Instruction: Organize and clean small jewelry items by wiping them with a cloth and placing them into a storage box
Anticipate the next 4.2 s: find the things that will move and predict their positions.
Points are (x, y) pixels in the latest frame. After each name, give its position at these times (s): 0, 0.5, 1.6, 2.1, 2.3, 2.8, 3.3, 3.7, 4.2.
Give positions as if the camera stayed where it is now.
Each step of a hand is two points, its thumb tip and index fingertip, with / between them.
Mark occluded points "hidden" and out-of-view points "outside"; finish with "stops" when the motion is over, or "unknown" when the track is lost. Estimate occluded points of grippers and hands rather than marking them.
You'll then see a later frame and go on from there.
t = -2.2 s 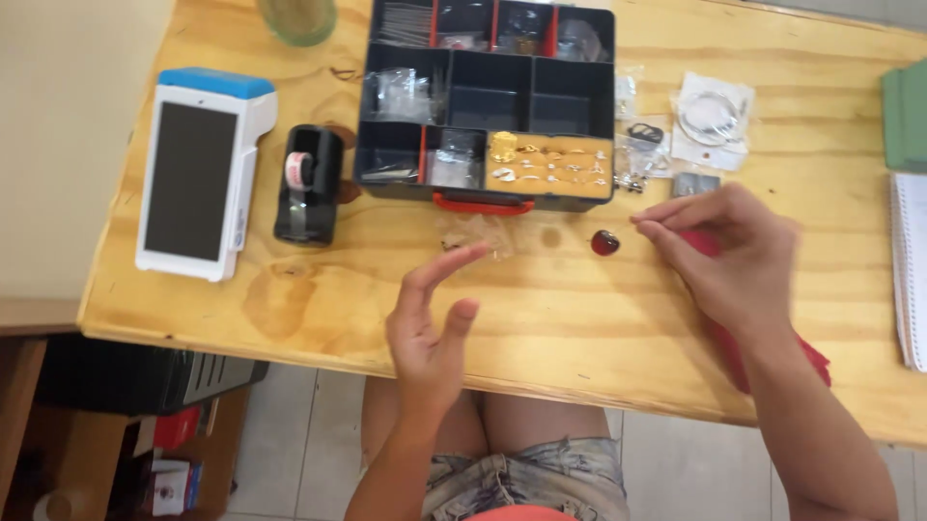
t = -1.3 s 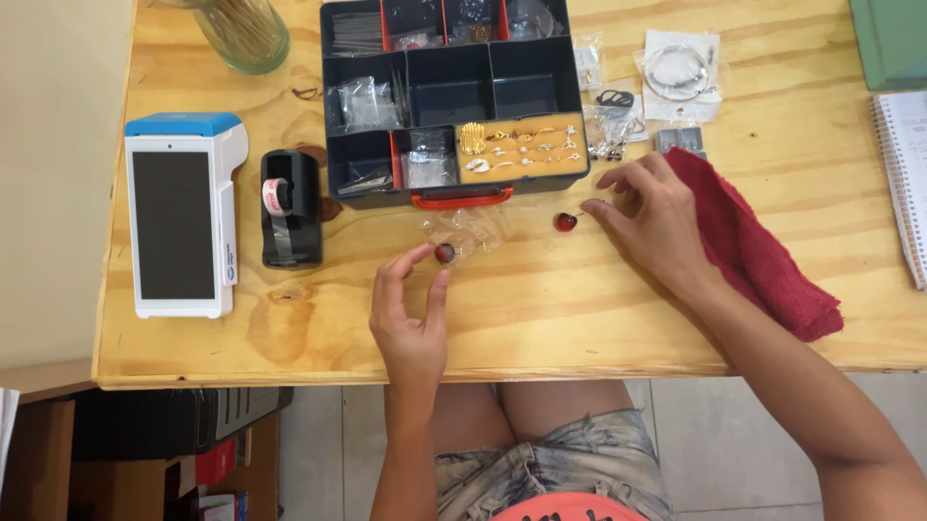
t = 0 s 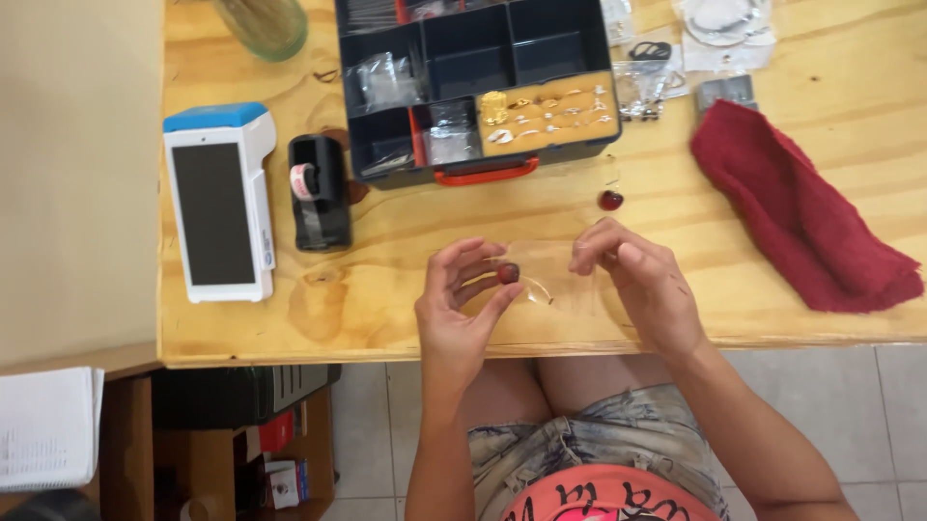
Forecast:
dark red cherry earring: (508, 272) (493, 271) (553, 211) (522, 175) (510, 186) (454, 202) (441, 181) (472, 207) (589, 246)
small clear plastic bag: (539, 272) (523, 259) (490, 231) (453, 221) (455, 220) (441, 218) (432, 192) (429, 201) (440, 205)
left hand: (525, 288)/(479, 239) (512, 277)/(464, 234) (467, 251)/(449, 236) (485, 260)/(480, 246) (495, 265)/(474, 232) (515, 275)/(456, 232) (501, 251)/(446, 201) (496, 244)/(445, 195) (604, 261)/(592, 227)
right hand: (619, 245)/(577, 263) (601, 255)/(548, 251) (584, 227)/(589, 215) (553, 177)/(550, 168) (538, 181)/(539, 176) (467, 193)/(477, 196) (457, 172)/(466, 166) (505, 195)/(504, 184) (625, 239)/(626, 226)

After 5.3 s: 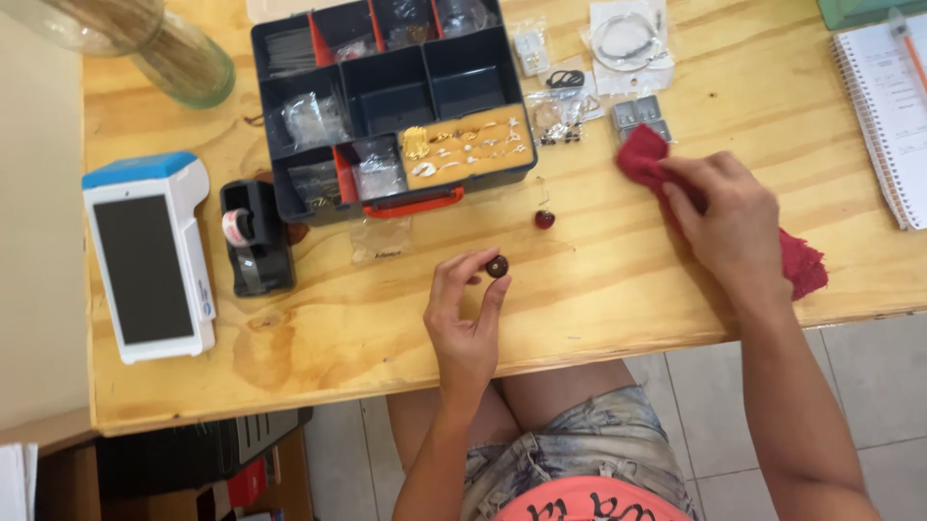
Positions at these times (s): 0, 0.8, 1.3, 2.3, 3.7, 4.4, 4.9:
dark red cherry earring: (497, 266) hidden hidden hidden (459, 303) (486, 236) (468, 248)
red cloth: (710, 210) (555, 354) (529, 370) (514, 299) (629, 290) (656, 216) (651, 203)
left hand: (505, 273)/(491, 246) (561, 376)/(557, 341) (523, 382)/(534, 357) (481, 334)/(487, 281) (464, 330)/(451, 281) (488, 250)/(488, 224) (572, 246)/(574, 251)
right hand: (671, 184)/(668, 152) (612, 377)/(577, 329) (563, 363)/(506, 317) (529, 305)/(527, 299) (690, 321)/(692, 280) (661, 173)/(643, 152) (631, 190)/(635, 165)

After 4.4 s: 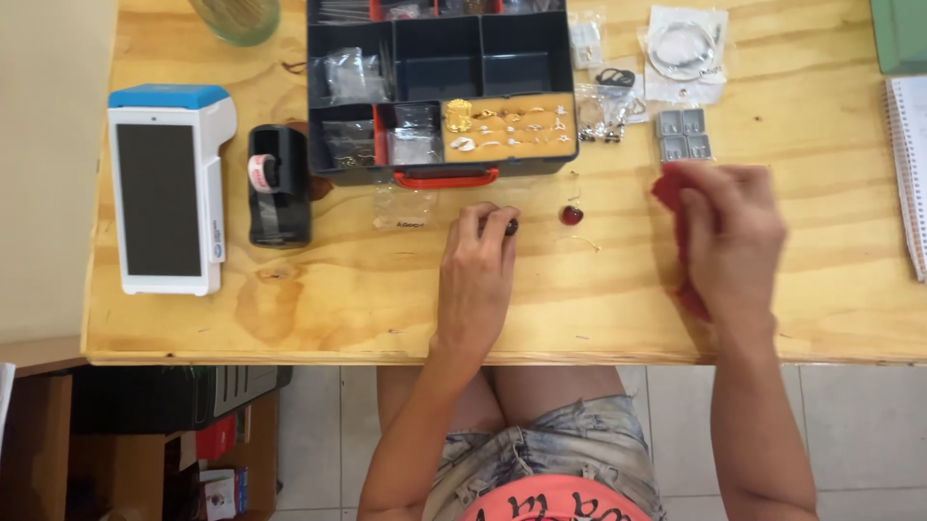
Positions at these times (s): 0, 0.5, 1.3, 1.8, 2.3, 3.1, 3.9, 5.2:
dark red cherry earring: (511, 226) (490, 235) (490, 235) (490, 235) (490, 235) (543, 345) (557, 358) (543, 348)
red cloth: (684, 232) (678, 219) (621, 284) (693, 250) stops
thin gold earring hook: (584, 242) (588, 252) (599, 276) (593, 273) (588, 270) (604, 365) (596, 377) (565, 345)
left hand: (510, 239)/(515, 214) (594, 249)/(595, 254) (593, 282)/(590, 286) (534, 283)/(537, 279) (502, 249)/(470, 212) (543, 340)/(540, 316) (562, 357)/(559, 330) (551, 354)/(546, 318)
right hand: (698, 189)/(684, 165) (661, 202)/(670, 177) (607, 275)/(613, 254) (619, 262)/(625, 233) (583, 266)/(588, 269) (630, 406)/(636, 411) (628, 416)/(622, 427) (599, 366)/(598, 367)

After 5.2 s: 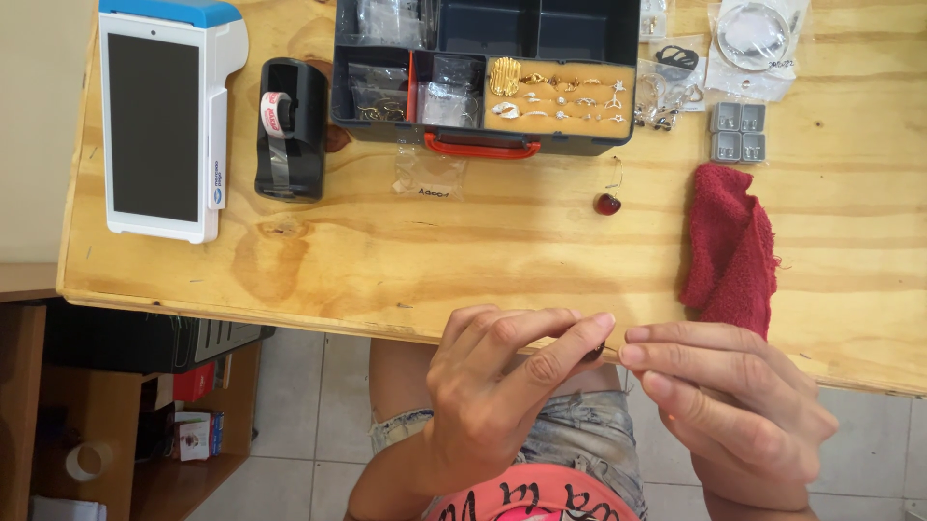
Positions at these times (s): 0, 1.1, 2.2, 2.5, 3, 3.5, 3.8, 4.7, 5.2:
dark red cherry earring: (594, 352) (603, 359) (593, 231) (614, 246) (570, 230) (563, 210) stops
small clear plastic bag: (430, 174) (430, 174) (470, 197) (503, 215) (524, 241) (558, 254) (559, 283) (549, 338) (480, 323)
left hand: (604, 360)/(605, 320) (608, 370)/(614, 331) (461, 228)/(464, 226) (491, 248)/(495, 243) (474, 259)/(471, 248) (505, 274)/(503, 266) (486, 293)/(552, 289) (575, 368)/(591, 302) (512, 356)/(505, 265)
right hand: (654, 378)/(652, 379) (653, 399)/(649, 389) (618, 237)/(623, 223) (625, 243)/(634, 231) (597, 233)/(603, 219) (604, 257)/(630, 228) (604, 266)/(607, 260) (580, 342)/(575, 325) (612, 227)/(622, 216)

